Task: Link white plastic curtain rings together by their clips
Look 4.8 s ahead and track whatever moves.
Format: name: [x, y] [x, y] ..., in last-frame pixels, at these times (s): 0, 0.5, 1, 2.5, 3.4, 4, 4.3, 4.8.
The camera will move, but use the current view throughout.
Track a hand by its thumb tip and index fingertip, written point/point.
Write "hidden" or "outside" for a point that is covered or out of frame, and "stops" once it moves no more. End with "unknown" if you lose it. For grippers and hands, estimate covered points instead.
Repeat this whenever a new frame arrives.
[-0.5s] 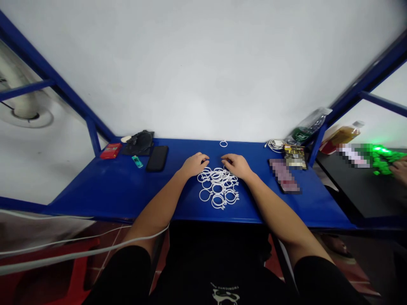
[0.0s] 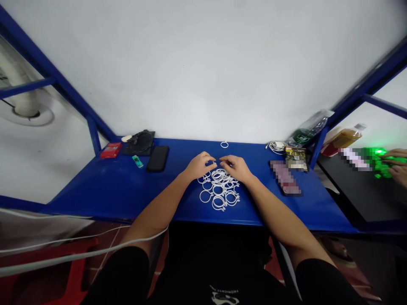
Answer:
white plastic curtain ring: [214, 163] [219, 160] [219, 159] [220, 149] stops
white plastic curtain ring: hidden hidden hidden [224, 161] [220, 164] [220, 164] [232, 154] [229, 154]
right hand: [221, 163]/[218, 160] [220, 163]/[218, 163] [223, 160]/[220, 161] [226, 157]/[225, 158] [222, 162]/[217, 160] [220, 161]/[221, 163] [232, 154]/[230, 154] [228, 161]/[227, 158]

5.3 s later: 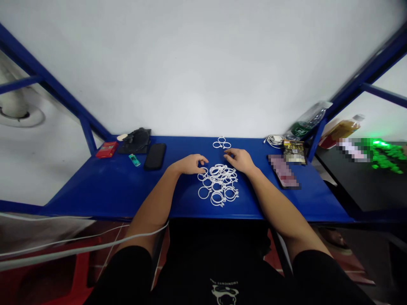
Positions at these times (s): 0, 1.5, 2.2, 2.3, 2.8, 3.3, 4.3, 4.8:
white plastic curtain ring: hidden [217, 156] [231, 152] [230, 149] stops
white plastic curtain ring: hidden hidden hidden hidden [215, 166] [216, 155] [222, 152] [221, 149]
left hand: [206, 171]/[209, 164] [216, 160]/[217, 150] [217, 170]/[217, 163] [217, 170]/[217, 163] [217, 168]/[216, 169] [214, 159]/[214, 158] [213, 160]/[214, 158] [216, 167]/[216, 160]
right hand: [225, 156]/[224, 153] [221, 155]/[219, 155] [232, 150]/[232, 150] [231, 151]/[231, 149] [225, 155]/[223, 154] [220, 157]/[217, 155] [227, 154]/[225, 151] [224, 156]/[221, 153]

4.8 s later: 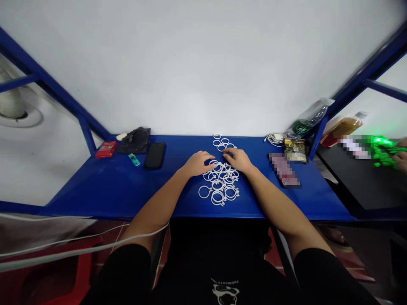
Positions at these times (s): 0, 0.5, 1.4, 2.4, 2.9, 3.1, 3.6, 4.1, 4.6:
white plastic curtain ring: [213, 164] [211, 158] [207, 146] [203, 142] stops
left hand: [216, 166]/[216, 159] [214, 161]/[215, 154] [212, 156]/[213, 149] [210, 155]/[211, 148] [213, 163]/[213, 163] [210, 157]/[211, 159] [215, 161]/[217, 159] [212, 163]/[214, 165] [214, 160]/[217, 157]
right hand: [224, 155]/[221, 152] [218, 161]/[217, 159] [225, 152]/[222, 152] [223, 157]/[221, 156] [220, 163]/[218, 163] [219, 163]/[217, 161] [220, 160]/[217, 161] [220, 163]/[218, 162] [219, 158]/[217, 156]

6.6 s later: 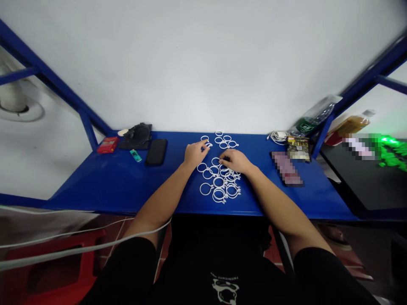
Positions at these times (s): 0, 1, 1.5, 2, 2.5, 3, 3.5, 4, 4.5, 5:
white plastic curtain ring: [216, 162] [217, 156] [218, 156] [220, 151] [220, 146] stops
white plastic curtain ring: hidden hidden hidden hidden hidden [211, 163] [213, 156] [216, 153] stops
left hand: [208, 148]/[209, 142] [218, 159]/[219, 155] [217, 160]/[218, 158] [214, 153]/[215, 148] [215, 164]/[214, 159] [214, 160]/[211, 162] [212, 152]/[214, 150] [217, 157]/[219, 149] [217, 157]/[219, 148] [218, 159]/[221, 151]
right hand: [219, 161]/[220, 160] [222, 154]/[219, 155] [220, 155]/[217, 157] [224, 150]/[221, 148] [224, 154]/[221, 152] [221, 157]/[217, 154] [217, 162]/[215, 156] [221, 156]/[220, 157] stops

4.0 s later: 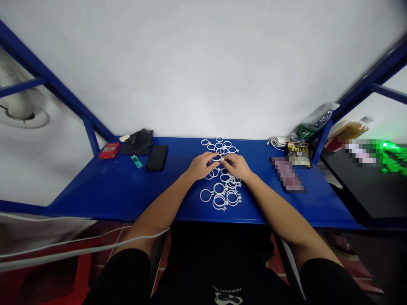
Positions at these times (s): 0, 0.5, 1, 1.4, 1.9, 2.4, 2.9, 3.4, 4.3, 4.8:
white plastic curtain ring: [217, 159] [215, 159] [218, 161] [208, 158] [207, 148] stops
white plastic curtain ring: hidden hidden hidden [214, 172] [214, 172] [213, 171] [214, 168] [217, 166] [220, 159] [218, 150]
left hand: [218, 163]/[219, 154] [218, 163]/[220, 154] [218, 165]/[221, 157] [211, 161]/[211, 152] [214, 164]/[215, 157] [215, 172]/[215, 168] [214, 163]/[214, 165] [217, 164]/[218, 165] [216, 172]/[216, 165] [211, 166]/[215, 165]

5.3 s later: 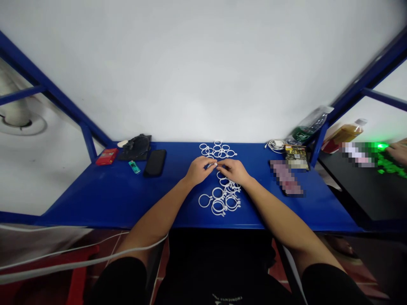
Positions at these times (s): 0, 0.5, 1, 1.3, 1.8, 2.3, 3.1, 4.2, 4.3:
white plastic curtain ring: [213, 164] [215, 165] [199, 158] stops
white plastic curtain ring: hidden hidden [221, 174] [221, 174] [220, 172] [216, 165] [217, 163] stops
white plastic curtain ring: hidden hidden hidden hidden hidden [224, 174] [224, 174] [217, 170] [214, 168]
left hand: [215, 164]/[216, 162] [216, 164]/[216, 162] [201, 158]/[204, 155] [208, 160]/[208, 155] [219, 176]/[221, 173] [217, 167]/[219, 163] [214, 163]/[215, 159] [217, 169]/[218, 162] [218, 172]/[219, 164]
right hand: [217, 168]/[215, 166] [216, 169]/[216, 170] [221, 166]/[220, 164] [225, 167]/[223, 164] [227, 171]/[224, 170] [220, 166]/[219, 167] [220, 162]/[218, 162] [224, 170]/[223, 171] [221, 168]/[220, 169]

